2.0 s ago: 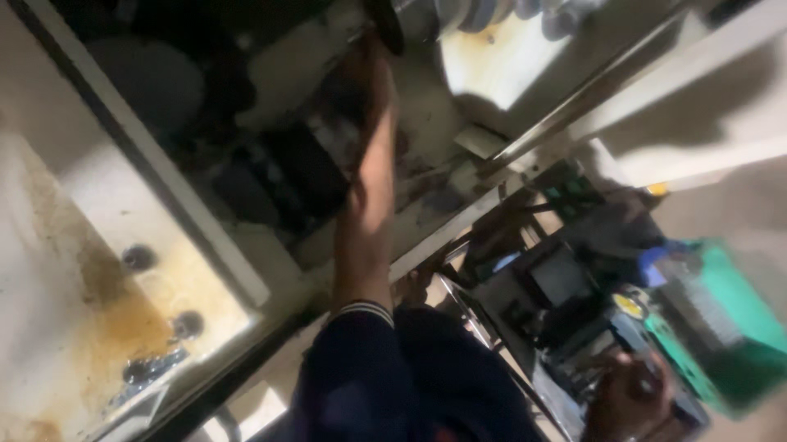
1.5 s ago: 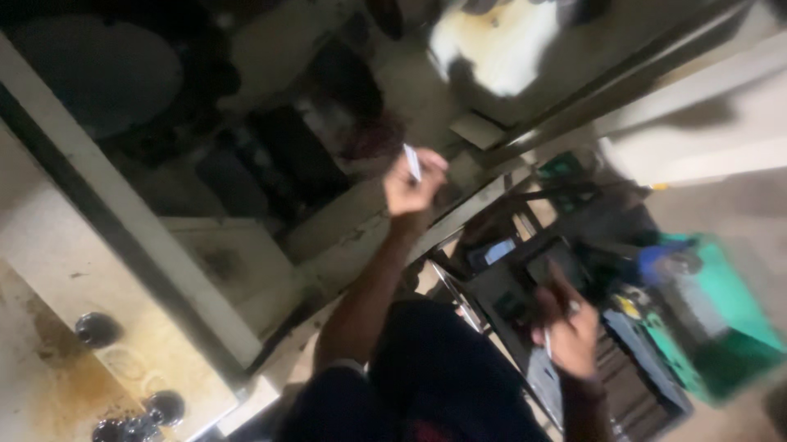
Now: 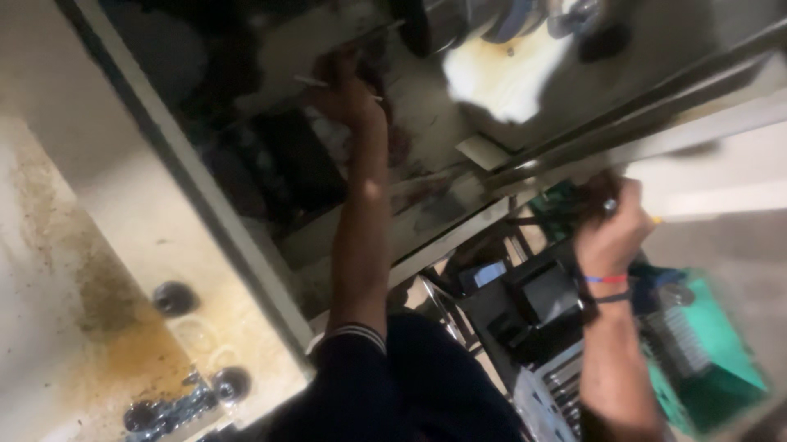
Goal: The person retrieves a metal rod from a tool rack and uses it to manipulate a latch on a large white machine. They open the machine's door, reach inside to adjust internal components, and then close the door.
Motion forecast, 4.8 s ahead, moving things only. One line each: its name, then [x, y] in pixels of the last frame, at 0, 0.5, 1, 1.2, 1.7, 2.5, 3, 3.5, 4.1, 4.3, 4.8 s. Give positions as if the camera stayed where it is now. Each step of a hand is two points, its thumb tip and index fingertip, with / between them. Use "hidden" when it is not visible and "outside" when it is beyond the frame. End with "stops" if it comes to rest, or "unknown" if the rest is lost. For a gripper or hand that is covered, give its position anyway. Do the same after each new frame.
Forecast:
short shiny metal rod: [337, 88] [340, 84] [346, 88] [344, 87] [342, 60] hidden hidden [332, 119] [139, 405] outside outside
metal rod with a shiny tip: [609, 205] [617, 191] [619, 201] [616, 203] [600, 185] [554, 149] [549, 169] [515, 135] [399, 211] [338, 244] [276, 284]
white sliding machine door with windows: [707, 160] [707, 160] [707, 160] [707, 160] [707, 160] [707, 160] [707, 160] [594, 134] [416, 193] [325, 235] [226, 321]
left hand: [342, 55]/[345, 57] [362, 49]/[356, 48] [368, 57]/[353, 55] [369, 58]/[353, 55] [358, 45]/[347, 38] [342, 13]/[335, 23] outside/[321, 10] [351, 115]/[352, 121] [205, 398]/[193, 400] outside outside
right hand: [605, 187]/[604, 177] [608, 169]/[608, 163] [610, 173]/[610, 170] [607, 174]/[608, 177] [626, 163]/[596, 157] [583, 126]/[544, 133] [563, 145]/[546, 145] [523, 116]/[516, 114] [392, 196]/[400, 193] [323, 228]/[333, 225] [210, 263]/[209, 256]

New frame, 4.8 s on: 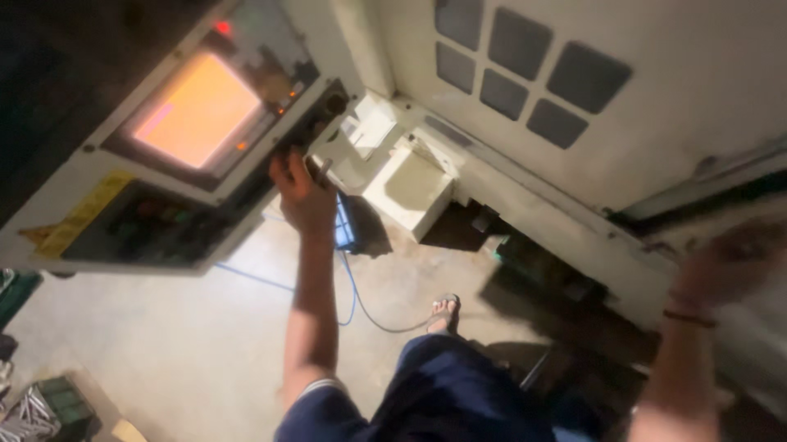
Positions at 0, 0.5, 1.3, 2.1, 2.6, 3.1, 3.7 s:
short shiny metal rod: [321, 172] [321, 151] [322, 118] outside outside [684, 321] hidden
metal rod with a shiny tip: outside [718, 261] [710, 257] [599, 413] outside outside outside
white sliding machine door with windows: [744, 276] outside outside outside stops
left hand: [310, 164]/[296, 150] [310, 134]/[318, 123] [316, 120]/[307, 119] outside outside [684, 346]/[684, 334] outside
right hand: [745, 227]/[746, 222] [737, 239]/[771, 238] [726, 236]/[772, 239] [595, 403]/[614, 389] outside outside outside

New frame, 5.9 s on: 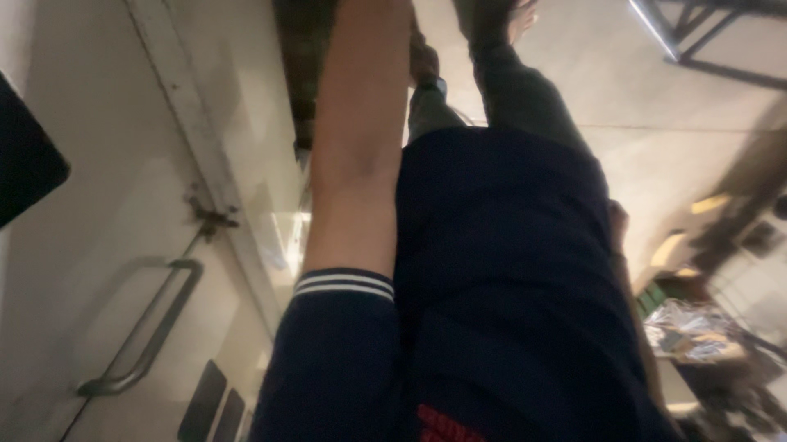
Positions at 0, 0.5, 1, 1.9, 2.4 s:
metal rod with a shiny tip: hidden hidden [624, 168] [743, 89] [610, 22]
right hand: [591, 187]/[597, 194] [606, 181]/[606, 182] [620, 154]/[618, 151] [711, 58]/[725, 39] [602, 6]/[564, 9]

